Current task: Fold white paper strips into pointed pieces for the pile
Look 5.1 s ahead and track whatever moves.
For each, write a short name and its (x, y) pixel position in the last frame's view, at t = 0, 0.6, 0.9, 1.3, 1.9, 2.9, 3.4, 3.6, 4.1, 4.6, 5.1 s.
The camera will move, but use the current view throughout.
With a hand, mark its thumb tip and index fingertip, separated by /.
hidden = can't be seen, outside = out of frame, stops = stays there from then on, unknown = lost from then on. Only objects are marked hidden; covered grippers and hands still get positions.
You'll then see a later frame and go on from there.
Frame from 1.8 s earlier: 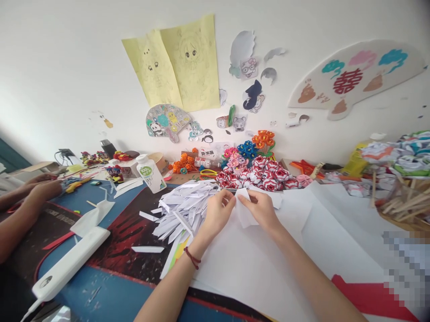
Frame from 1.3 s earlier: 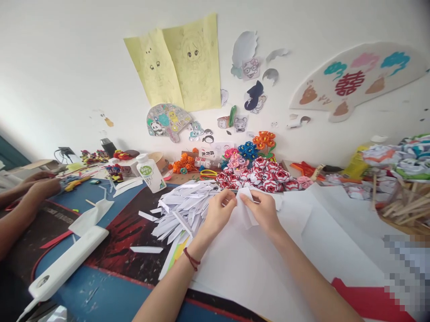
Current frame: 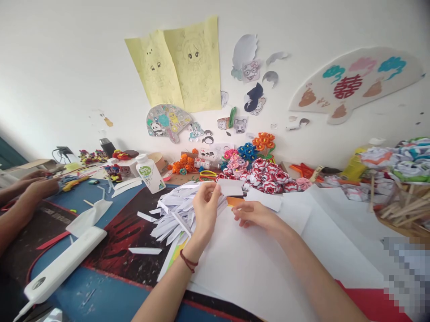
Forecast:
white paper slip: (230, 188) (247, 191) (245, 186) (240, 187) (238, 186) (239, 184) (241, 186) (242, 186) stops
left hand: (219, 187)/(219, 187) (233, 197)/(232, 200) (236, 202)/(236, 205) (235, 201)/(235, 205) (229, 202)/(238, 198) (234, 197)/(230, 189) (232, 195)/(232, 203) (232, 196)/(232, 203) (233, 196)/(233, 200) (232, 195)/(233, 201) (234, 197)/(234, 204)
right hand: (233, 208)/(234, 210) (236, 201)/(234, 203) (240, 196)/(239, 203) (237, 200)/(239, 207) (239, 197)/(243, 207) (238, 200)/(237, 202) (237, 201)/(235, 203) (237, 202)/(235, 203) (237, 200)/(238, 204) stops

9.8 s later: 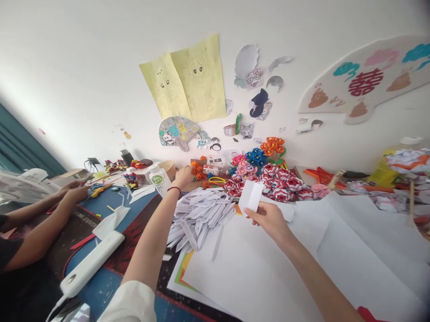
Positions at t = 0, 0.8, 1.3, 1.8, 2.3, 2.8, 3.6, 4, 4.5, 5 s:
white paper slip: (251, 198) (248, 200) (241, 217) (244, 218) (244, 220) (244, 221) (246, 222) (246, 221) (247, 221) (249, 225)
right hand: (246, 209)/(245, 211) (244, 210)/(244, 214) (237, 215)/(236, 216) (240, 210)/(238, 212) (240, 213)/(239, 219) (239, 215)/(237, 218) (239, 213)/(240, 220) (240, 215)/(239, 221) (240, 214)/(243, 223) (240, 215)/(240, 217)

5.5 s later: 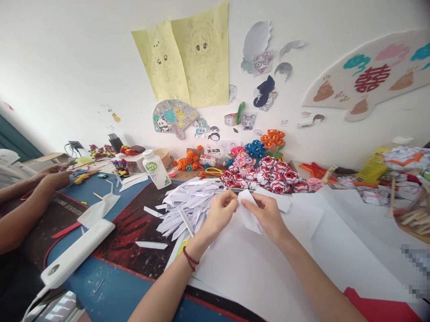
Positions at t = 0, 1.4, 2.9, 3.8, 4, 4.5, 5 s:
white paper slip: (249, 212) (242, 198) (241, 185) (246, 186) (247, 187) stops
left hand: (236, 201)/(237, 206) (234, 192)/(233, 193) (240, 200)/(241, 200) (238, 197)/(239, 196) (239, 198)/(240, 197) (238, 200)/(242, 196) (241, 198)/(239, 195)
right hand: (242, 201)/(240, 202) (247, 198)/(244, 197) (250, 196)/(249, 203) (243, 202)/(239, 200) (244, 201)/(240, 201) (243, 203)/(241, 203) (246, 200)/(245, 203)

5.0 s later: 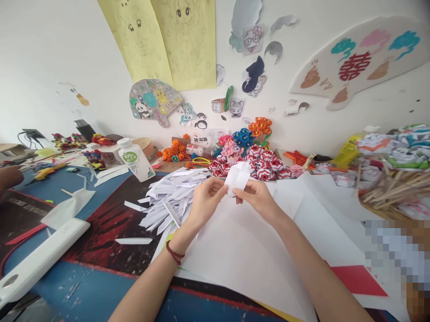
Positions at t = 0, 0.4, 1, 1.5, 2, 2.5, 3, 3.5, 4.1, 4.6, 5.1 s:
white paper slip: (237, 177) (238, 177) (240, 174) (236, 182) (237, 202) (245, 208) (245, 213) (246, 207) (246, 209) (247, 215) (245, 216)
left hand: (228, 187)/(226, 184) (229, 186)/(229, 192) (233, 190)/(229, 198) (224, 187)/(224, 194) (227, 202)/(226, 205) (235, 212)/(235, 211) (235, 209)/(238, 211) (239, 216)/(238, 217) (240, 219)/(236, 220) stops
right hand: (233, 189)/(232, 192) (235, 188)/(234, 191) (237, 184)/(238, 190) (236, 186)/(234, 190) (243, 199)/(246, 202) (253, 214)/(253, 210) (256, 214)/(253, 214) (257, 214)/(254, 217) (258, 218)/(255, 221) stops

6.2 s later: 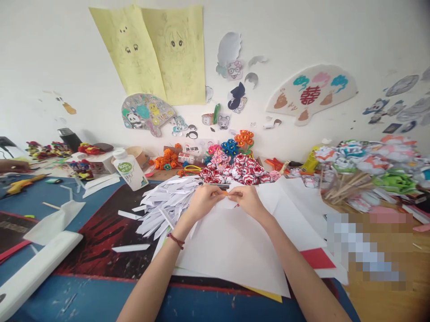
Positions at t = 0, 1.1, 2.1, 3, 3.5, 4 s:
white paper slip: (227, 199) (227, 199) (232, 217) (232, 219) stops
left hand: (224, 195)/(223, 197) (223, 202)/(220, 203) (224, 214)/(228, 215) (229, 222)/(227, 222) (226, 224)/(224, 226) (225, 221)/(222, 224)
right hand: (229, 196)/(227, 198) (232, 198)/(231, 198) (241, 216)/(236, 215) (239, 219)/(234, 220) (238, 219)/(239, 224) (241, 219)/(238, 220)

